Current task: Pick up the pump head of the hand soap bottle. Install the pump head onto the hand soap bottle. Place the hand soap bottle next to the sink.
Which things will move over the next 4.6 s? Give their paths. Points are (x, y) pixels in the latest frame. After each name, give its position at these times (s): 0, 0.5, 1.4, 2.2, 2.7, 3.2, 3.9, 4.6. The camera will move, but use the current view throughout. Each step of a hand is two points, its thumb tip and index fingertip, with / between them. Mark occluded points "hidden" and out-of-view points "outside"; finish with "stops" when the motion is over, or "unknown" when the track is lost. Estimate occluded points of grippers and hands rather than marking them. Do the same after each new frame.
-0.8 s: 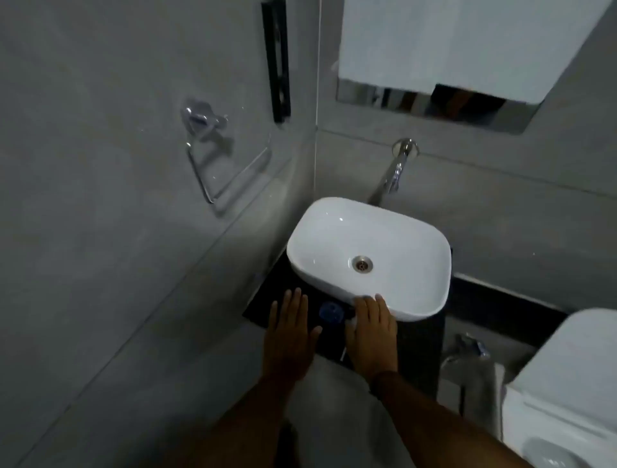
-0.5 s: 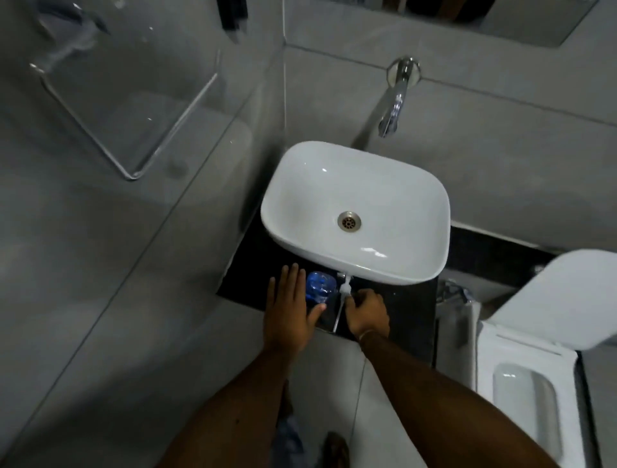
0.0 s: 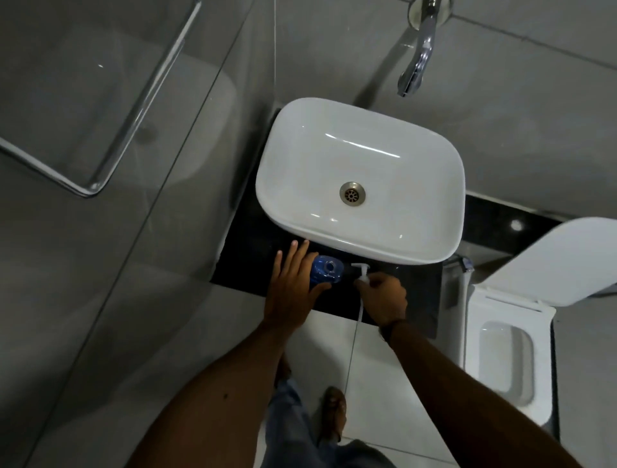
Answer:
blue hand soap bottle: (326, 270) (324, 271) (321, 270) (322, 269) (321, 269) (321, 270) (321, 271) (274, 254)
white soap pump head: (363, 276) (377, 251) (332, 267) (334, 267) (332, 266) (331, 268) (331, 268) (278, 246)
left hand: (329, 283)/(313, 253) (329, 281)/(313, 253) (327, 282)/(312, 254) (325, 280)/(312, 255) (326, 280)/(311, 255) (327, 281)/(312, 255) (326, 283)/(312, 255) (278, 262)/(261, 237)
right hand: (356, 281)/(360, 283) (368, 258)/(373, 247) (326, 275)/(331, 264) (325, 285)/(343, 269) (319, 271)/(335, 270) (325, 284)/(332, 252) (320, 290)/(337, 248) (285, 268)/(289, 243)

